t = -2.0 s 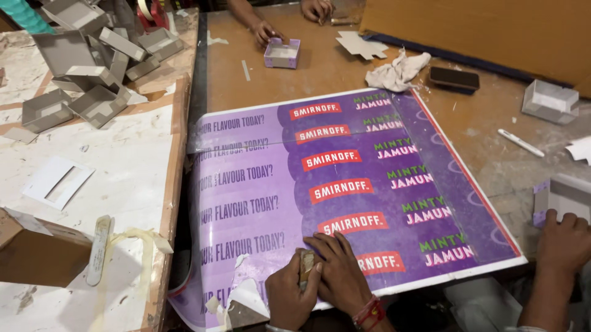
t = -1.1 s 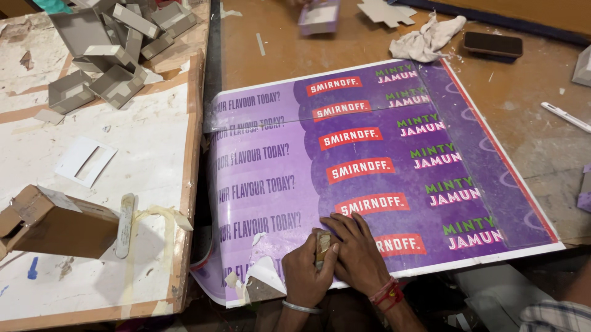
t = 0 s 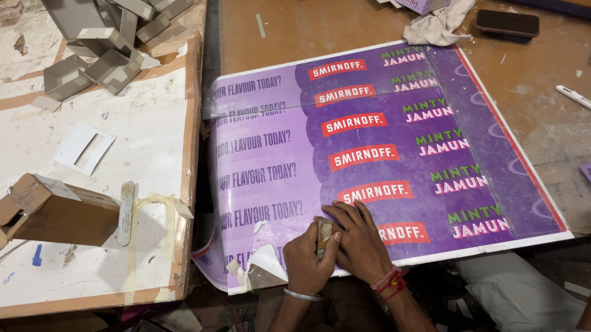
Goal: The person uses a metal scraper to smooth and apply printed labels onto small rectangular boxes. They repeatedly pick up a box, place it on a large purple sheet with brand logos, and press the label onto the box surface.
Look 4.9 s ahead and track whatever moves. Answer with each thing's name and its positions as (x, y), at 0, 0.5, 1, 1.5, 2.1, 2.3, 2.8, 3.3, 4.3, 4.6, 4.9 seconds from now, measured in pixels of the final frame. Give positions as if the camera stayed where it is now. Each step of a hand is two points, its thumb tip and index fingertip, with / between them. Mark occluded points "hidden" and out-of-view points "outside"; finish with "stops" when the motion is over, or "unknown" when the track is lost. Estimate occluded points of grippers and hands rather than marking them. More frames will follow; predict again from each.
left hand: (338, 233)/(324, 234) (337, 234)/(324, 228) (337, 235)/(323, 226) (335, 236)/(319, 217) (335, 236)/(320, 220) stops

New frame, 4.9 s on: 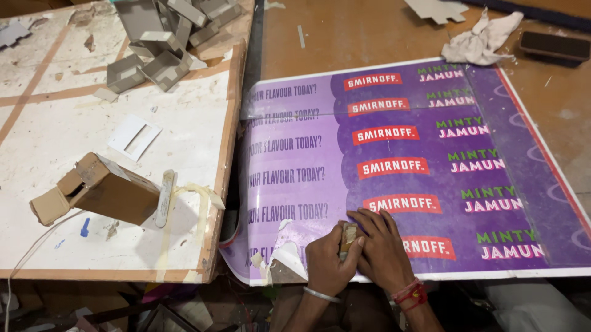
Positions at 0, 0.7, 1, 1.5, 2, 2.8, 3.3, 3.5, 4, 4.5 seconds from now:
small metal scraper: (347, 238) (338, 227) (340, 227) (339, 227) (338, 228) (348, 236) (345, 238) (345, 238) (354, 241) (354, 243)
left hand: (361, 238)/(346, 223) (347, 225)/(337, 235) (350, 226)/(339, 236) (349, 226)/(339, 236) (348, 226)/(337, 237) (357, 237)/(343, 242) (357, 239)/(347, 238) (359, 240)/(351, 234) (364, 249)/(358, 235) (363, 249)/(360, 235)
right hand: (354, 250)/(350, 225) (352, 243)/(357, 224) (354, 242)/(357, 224) (351, 244)/(357, 215) (351, 243)/(357, 218) (350, 246)/(353, 226) (352, 245)/(354, 215) stops

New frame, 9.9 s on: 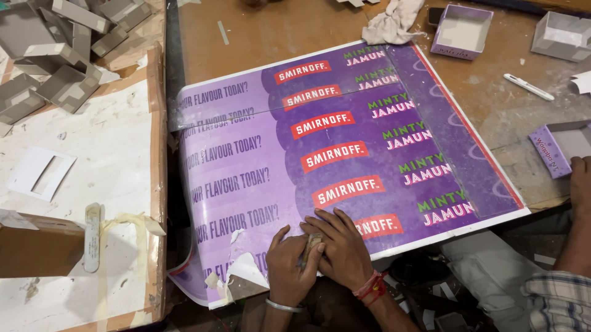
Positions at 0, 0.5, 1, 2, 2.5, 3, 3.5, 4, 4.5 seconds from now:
small metal scraper: (312, 245) (313, 245) (310, 240) (289, 216) (308, 225) (311, 238) (305, 234) (300, 231) (290, 220)
small purple Wagaba box: (563, 148) (563, 148) (563, 148) (320, 238) (324, 233) (286, 261) (261, 225) (244, 247) (239, 247)
left hand: (321, 243)/(313, 240) (322, 244)/(314, 242) (318, 239)/(311, 239) (295, 224)/(279, 204) (315, 232)/(304, 213) (323, 242)/(313, 229) (310, 235)/(309, 231) (306, 233)/(302, 232) (299, 222)/(288, 225)
right hand: (311, 249)/(304, 225) (311, 250)/(305, 225) (343, 218)/(354, 190) (332, 244)/(320, 241) (335, 243)/(326, 243) (308, 218)/(306, 194) (298, 221)/(297, 196) stops

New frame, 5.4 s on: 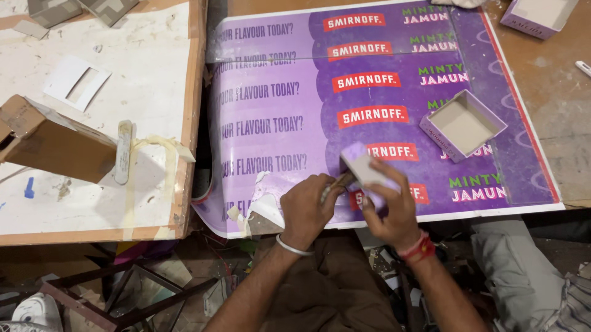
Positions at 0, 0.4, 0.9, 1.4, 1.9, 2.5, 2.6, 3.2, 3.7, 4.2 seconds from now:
small metal scraper: (338, 183) (340, 193) (337, 194) (362, 214) (348, 196) (344, 197) (350, 204) (346, 197) (366, 208) (345, 189)
small purple Wagaba box: (366, 175) (369, 189) (368, 192) (369, 190) (369, 189) (367, 191) (366, 192) (368, 191) (374, 194) (373, 193)
left hand: (343, 188)/(335, 183) (345, 195)/(336, 188) (344, 195)/(340, 186) (356, 223)/(361, 208) (349, 205)/(353, 192) (348, 208)/(349, 200) (354, 214)/(354, 200) (349, 205)/(348, 198) (362, 213)/(366, 201) (348, 200)/(348, 188)
right hand: (362, 195)/(366, 177) (369, 206)/(378, 195) (366, 214)/(377, 198) (375, 219)/(376, 198) (381, 223)/(374, 199) (378, 223)/(371, 202) (377, 223)/(371, 202) (384, 207)/(408, 195) (378, 216)/(397, 192) (375, 215)/(397, 195)

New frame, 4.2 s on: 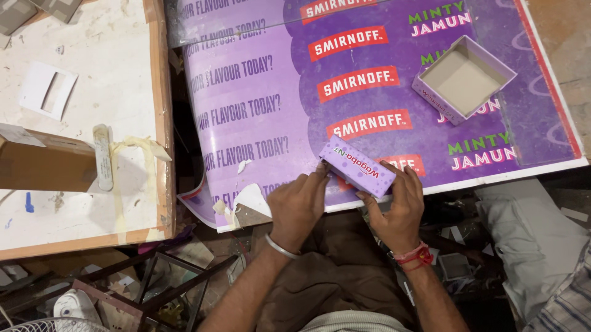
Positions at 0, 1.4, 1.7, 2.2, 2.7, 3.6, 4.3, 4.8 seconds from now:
small metal scraper: (323, 169) (354, 191) (322, 166) (321, 171) (324, 163) (333, 174) (346, 187) (359, 193)
left hand: (328, 181)/(326, 168) (350, 200)/(349, 191) (328, 179)/(325, 170) (326, 182)/(324, 176) (322, 179)/(328, 164) (337, 184)/(337, 172) (349, 195)/(346, 183) (359, 206)/(356, 194)
right hand: (361, 192)/(382, 169) (362, 194)/(378, 179) (360, 194)/(379, 175) (359, 194)/(379, 179) (358, 192)/(381, 180) (358, 193)/(377, 180) (377, 194)/(397, 160) (363, 199)/(385, 166)

